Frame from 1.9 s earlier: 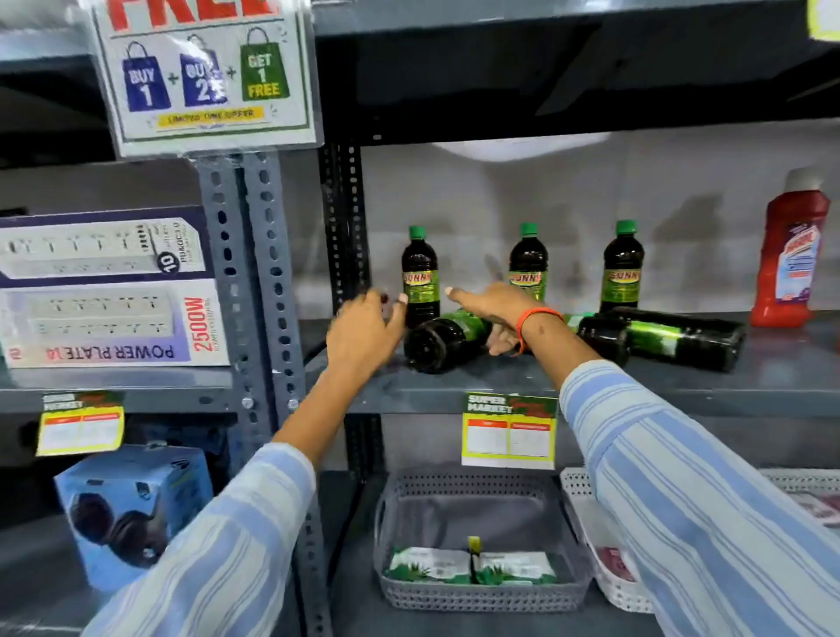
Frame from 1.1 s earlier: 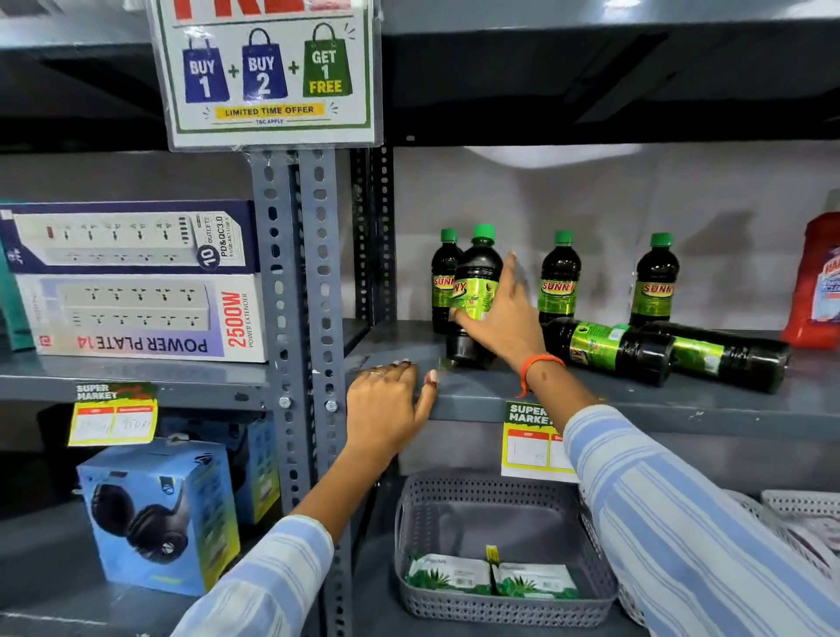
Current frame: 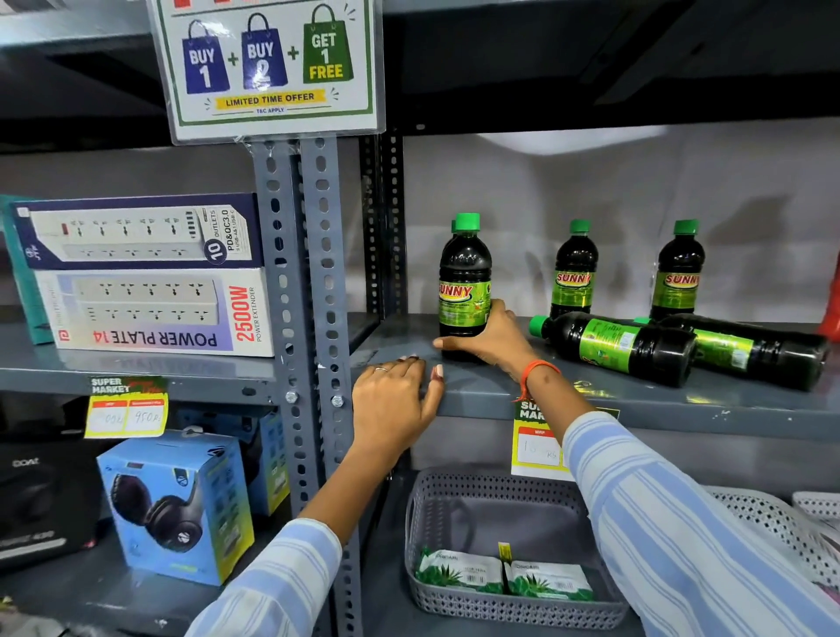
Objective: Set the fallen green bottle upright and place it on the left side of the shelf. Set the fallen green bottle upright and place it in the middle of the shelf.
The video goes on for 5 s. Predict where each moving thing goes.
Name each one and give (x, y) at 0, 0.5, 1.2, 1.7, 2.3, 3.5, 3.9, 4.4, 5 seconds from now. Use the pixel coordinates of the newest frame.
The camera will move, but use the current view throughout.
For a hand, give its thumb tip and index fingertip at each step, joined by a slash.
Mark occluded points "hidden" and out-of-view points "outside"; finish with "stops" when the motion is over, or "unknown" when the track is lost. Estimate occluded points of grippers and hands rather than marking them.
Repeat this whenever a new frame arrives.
dark Sunny bottle with green cap: (614, 347) (614, 347) (614, 347) (614, 347) (579, 343) (611, 294) (602, 294) stops
left hand: (432, 366)/(418, 381) (427, 367)/(416, 382) (421, 371)/(415, 384) (423, 370)/(414, 377) (570, 359)/(533, 318) (596, 371)/(556, 392) (590, 372)/(556, 393) (590, 370)/(557, 391) (595, 368)/(557, 389)
right hand: (436, 344)/(475, 311) (439, 347)/(453, 320) (440, 360)/(450, 330) (436, 357)/(448, 327) (588, 317)/(605, 302) (595, 317)/(646, 302) (602, 334)/(641, 307) (597, 336)/(627, 308) (596, 345)/(615, 316)

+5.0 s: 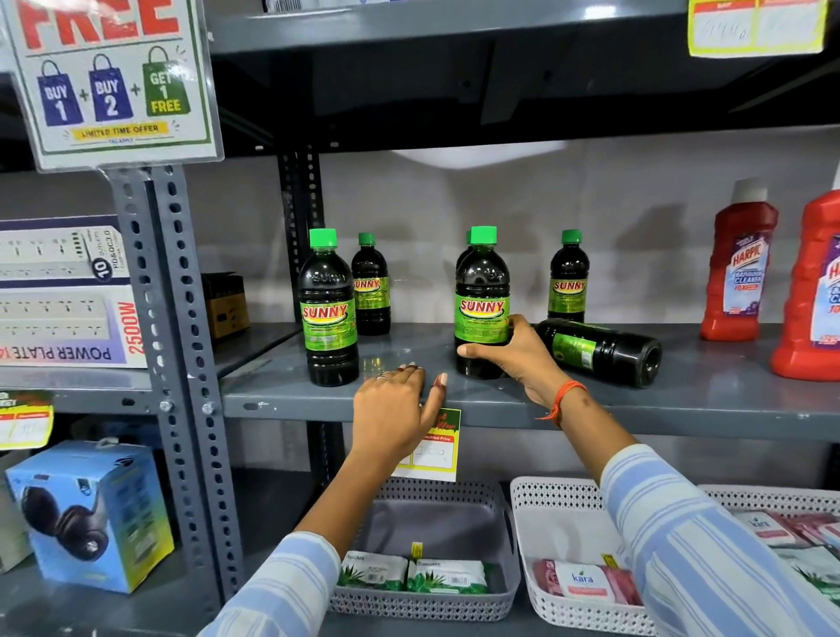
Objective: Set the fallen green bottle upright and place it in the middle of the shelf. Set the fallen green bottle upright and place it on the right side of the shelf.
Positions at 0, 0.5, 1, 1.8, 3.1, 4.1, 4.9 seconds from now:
dark Sunny bottle with green cap: (591, 351) (591, 351) (591, 351) (588, 349) (607, 304) (607, 305) (628, 314)
left hand: (441, 373)/(419, 393) (439, 376)/(417, 395) (443, 372)/(420, 371) (585, 384)/(546, 400) (581, 384)/(547, 400) (583, 382)/(549, 400) (612, 379)/(557, 375)
right hand: (458, 352)/(487, 324) (468, 366)/(476, 339) (462, 363)/(475, 335) (576, 361)/(597, 350) (585, 344)/(592, 330) (583, 359)/(593, 328) (649, 306)/(611, 316)

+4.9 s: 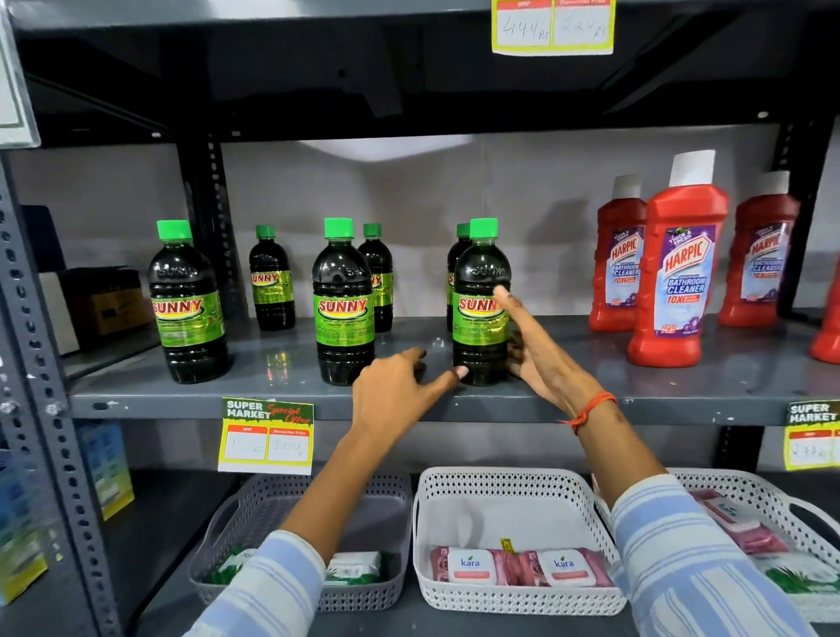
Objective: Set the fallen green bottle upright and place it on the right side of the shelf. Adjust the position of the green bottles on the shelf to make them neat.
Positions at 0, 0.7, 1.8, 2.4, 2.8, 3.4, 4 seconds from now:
left hand: (462, 367)/(424, 364) (493, 360)/(469, 339) (487, 342)/(449, 317) (362, 354)/(334, 330) (356, 352)/(334, 325) (216, 352)/(176, 340) (197, 348)/(164, 348)
right hand: (489, 296)/(475, 306) (494, 293)/(466, 299) (521, 283)/(513, 286) (362, 303)/(353, 309) (358, 306)/(369, 307) (205, 322)/(225, 320) (187, 329)/(220, 317)

